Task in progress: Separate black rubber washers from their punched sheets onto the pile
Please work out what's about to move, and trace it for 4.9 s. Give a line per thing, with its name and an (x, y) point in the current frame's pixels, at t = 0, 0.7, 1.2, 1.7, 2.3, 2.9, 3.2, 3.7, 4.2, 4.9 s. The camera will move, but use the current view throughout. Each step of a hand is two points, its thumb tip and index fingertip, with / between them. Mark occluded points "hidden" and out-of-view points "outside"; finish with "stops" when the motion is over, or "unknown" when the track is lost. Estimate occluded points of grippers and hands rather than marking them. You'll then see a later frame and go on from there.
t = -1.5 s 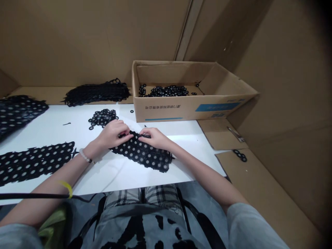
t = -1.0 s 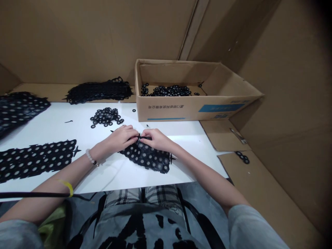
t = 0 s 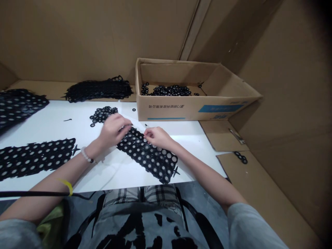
black perforated rubber sheet: (147, 154) (151, 151) (149, 154) (149, 156) (151, 158) (147, 154) (149, 157) (149, 155) (153, 160) (150, 156)
left hand: (130, 125)/(131, 126) (126, 121)/(128, 120) (139, 135)/(134, 135) (137, 138)/(133, 142) (135, 138)/(133, 141) (119, 117)/(123, 113) (140, 143)/(130, 141) (133, 132)/(130, 137) (137, 140)/(133, 142) (128, 123)/(131, 121)
right hand: (145, 137)/(145, 139) (148, 132)/(150, 136) (142, 138)/(145, 140) (142, 140)/(145, 141) (142, 138)/(144, 141) (141, 138)/(141, 141) (139, 139)/(138, 141) (141, 136)/(142, 140) (140, 137)/(140, 140) (140, 137)/(140, 138)

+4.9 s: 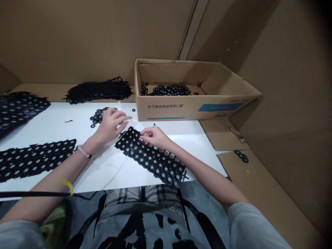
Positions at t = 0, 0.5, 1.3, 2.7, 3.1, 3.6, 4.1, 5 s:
black perforated rubber sheet: (150, 156) (154, 158) (156, 159) (157, 160) (157, 161) stops
left hand: (127, 123)/(131, 121) (138, 135)/(134, 140) (135, 136)/(136, 138) (135, 131)/(133, 134) (137, 136)/(134, 139) (113, 113)/(116, 112) (139, 136)/(134, 138) (126, 126)/(127, 128)
right hand: (140, 137)/(140, 138) (141, 137)/(140, 138) (140, 133)/(143, 138) (142, 132)/(142, 135) (141, 134)/(142, 138) (142, 132)/(141, 133) (139, 137)/(139, 138) (142, 130)/(145, 134)

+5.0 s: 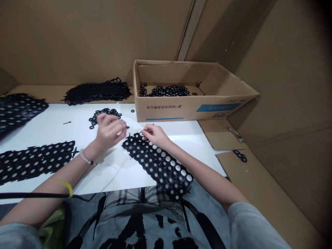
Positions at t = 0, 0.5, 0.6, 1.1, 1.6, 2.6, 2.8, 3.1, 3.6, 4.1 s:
left hand: (124, 127)/(125, 129) (126, 124)/(126, 125) (134, 136)/(128, 136) (133, 135)/(129, 138) (137, 138)/(133, 141) (126, 124)/(128, 124) (110, 114)/(112, 114) (125, 123)/(127, 123) (139, 136)/(136, 131) (132, 126)/(131, 126)

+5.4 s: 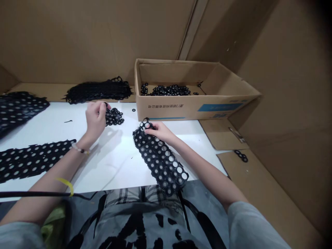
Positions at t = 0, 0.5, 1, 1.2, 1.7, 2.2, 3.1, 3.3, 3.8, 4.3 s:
black perforated rubber sheet: (159, 158) (157, 158) (157, 161) (155, 161) (154, 154) (151, 154) (152, 157) (151, 156) (153, 154) (151, 151)
left hand: (104, 104)/(113, 109) (127, 123)/(127, 125) (141, 139)/(136, 142) (138, 135)/(134, 141) (111, 114)/(106, 121) (136, 128)/(135, 128) (140, 139)/(136, 142) (136, 135)/(135, 142) (136, 135)/(135, 136) (109, 111)/(112, 111)
right hand: (144, 131)/(147, 132) (147, 139)/(149, 137) (140, 141)/(141, 140) (140, 140)/(142, 140) (142, 135)/(146, 137) (141, 141)/(144, 138) (139, 144)/(140, 142) (139, 146)/(141, 141) (140, 134)/(142, 137) (143, 139)/(141, 136)

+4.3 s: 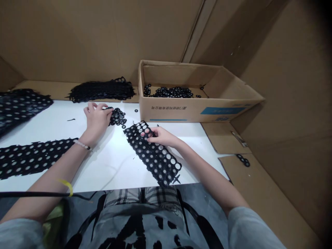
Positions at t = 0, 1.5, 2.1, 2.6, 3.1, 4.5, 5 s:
black perforated rubber sheet: (153, 152) (151, 155) (150, 154) (152, 154) (152, 149) (148, 147) (147, 147)
left hand: (112, 111)/(115, 111) (141, 139)/(136, 144) (139, 135)/(134, 144) (138, 139)/(134, 145) (114, 109)/(120, 110) (140, 139)/(133, 143) (140, 140)/(133, 143)
right hand: (145, 140)/(143, 137) (141, 142)/(142, 142) (142, 142)/(142, 142) (141, 137)/(148, 141) (147, 131)/(150, 135) (103, 231)/(103, 234) unknown

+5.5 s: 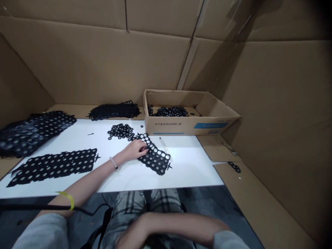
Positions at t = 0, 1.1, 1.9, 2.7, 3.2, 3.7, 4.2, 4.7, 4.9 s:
black perforated rubber sheet: (153, 155) (154, 159) (154, 157) (154, 153) (160, 140) (159, 142) (160, 141) (150, 147) (151, 151)
left hand: (147, 150)/(142, 152) (147, 148)/(140, 151) (144, 144)/(143, 148) (142, 138)/(141, 138) (128, 132)/(124, 121) (133, 135)/(133, 137) (147, 152)/(149, 150) (139, 134)/(138, 139) (144, 141)/(138, 144)
right hand: outside (146, 149)/(145, 150) (148, 144)/(152, 148) (151, 145)/(150, 144) (165, 132)/(164, 131) (163, 134)/(162, 132) (165, 132)/(164, 131) (155, 143)/(152, 137) (148, 145)/(148, 142)

